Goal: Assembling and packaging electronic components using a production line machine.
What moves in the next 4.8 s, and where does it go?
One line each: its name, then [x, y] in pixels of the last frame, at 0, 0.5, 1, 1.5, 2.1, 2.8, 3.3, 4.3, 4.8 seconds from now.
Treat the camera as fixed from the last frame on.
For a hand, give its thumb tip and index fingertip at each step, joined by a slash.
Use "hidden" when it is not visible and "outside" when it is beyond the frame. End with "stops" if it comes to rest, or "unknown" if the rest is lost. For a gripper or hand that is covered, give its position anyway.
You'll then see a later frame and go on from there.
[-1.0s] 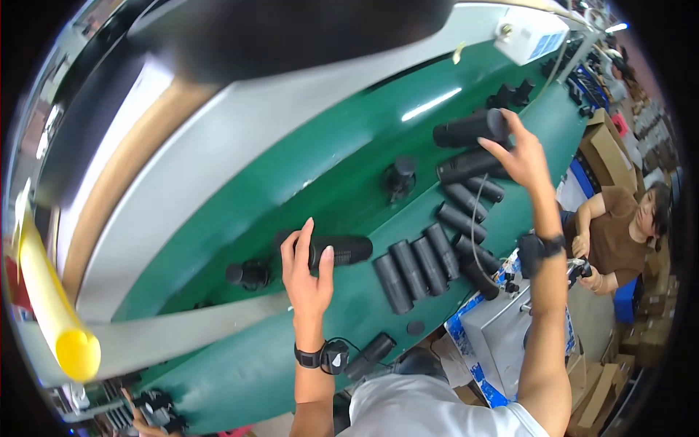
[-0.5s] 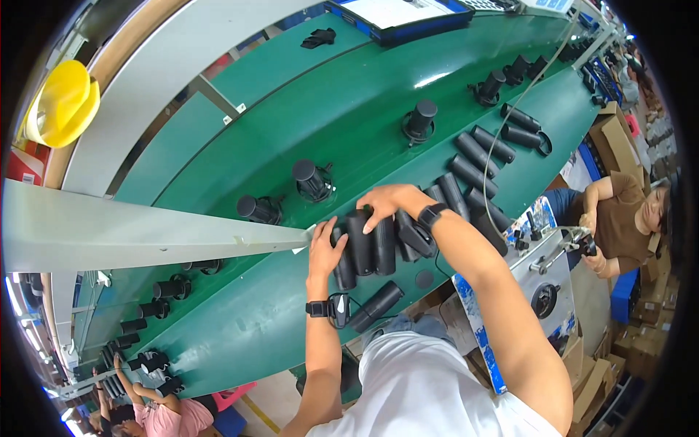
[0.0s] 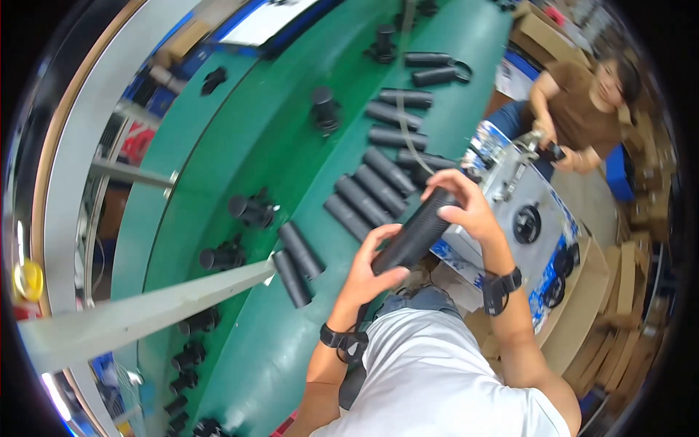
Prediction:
black cylindrical microphone body: [415, 232] [552, 280] hidden hidden [559, 252] [550, 223] [545, 221] [540, 228] [541, 225]
left hand: [404, 270]/[393, 227] [527, 291]/[539, 251] [507, 247]/[511, 232] [512, 244]/[508, 234] [526, 261]/[529, 244] [496, 249]/[500, 246] [499, 251]/[503, 250] [474, 164]/[478, 162] [471, 151]/[463, 151]
right hand: [443, 213]/[433, 188] [564, 304]/[572, 276] [524, 227]/[552, 200] [529, 224]/[553, 213] [588, 263]/[597, 238] [544, 219]/[559, 208] [540, 216]/[553, 209] [532, 223]/[546, 215] [531, 227]/[544, 213]

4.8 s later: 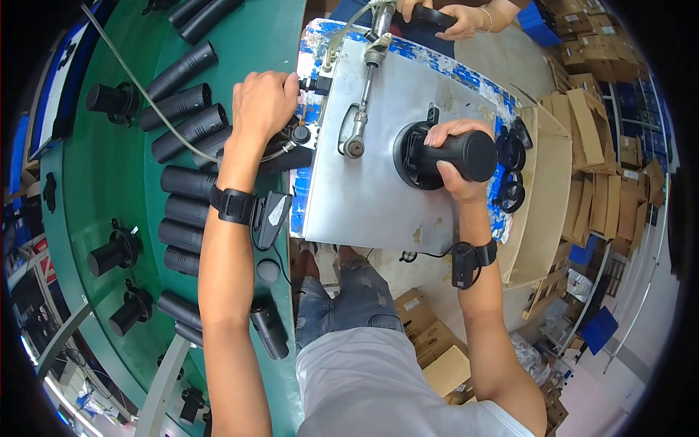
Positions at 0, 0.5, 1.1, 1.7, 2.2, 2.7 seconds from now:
black cylindrical microphone body: [457, 155] [457, 148] hidden outside [117, 433] outside
black ring shock mount: [423, 155] [423, 155] outside [182, 416] [158, 419] [161, 433]
black machine lever handle: [297, 83] [276, 81] hidden hidden hidden hidden
left hand: [293, 78]/[287, 82] [280, 86]/[271, 73] [316, 379]/[163, 292] [198, 403]/[182, 323] [176, 421]/[118, 340] [162, 434]/[122, 346]
right hand: [437, 164]/[456, 131] [461, 150]/[478, 119] unknown

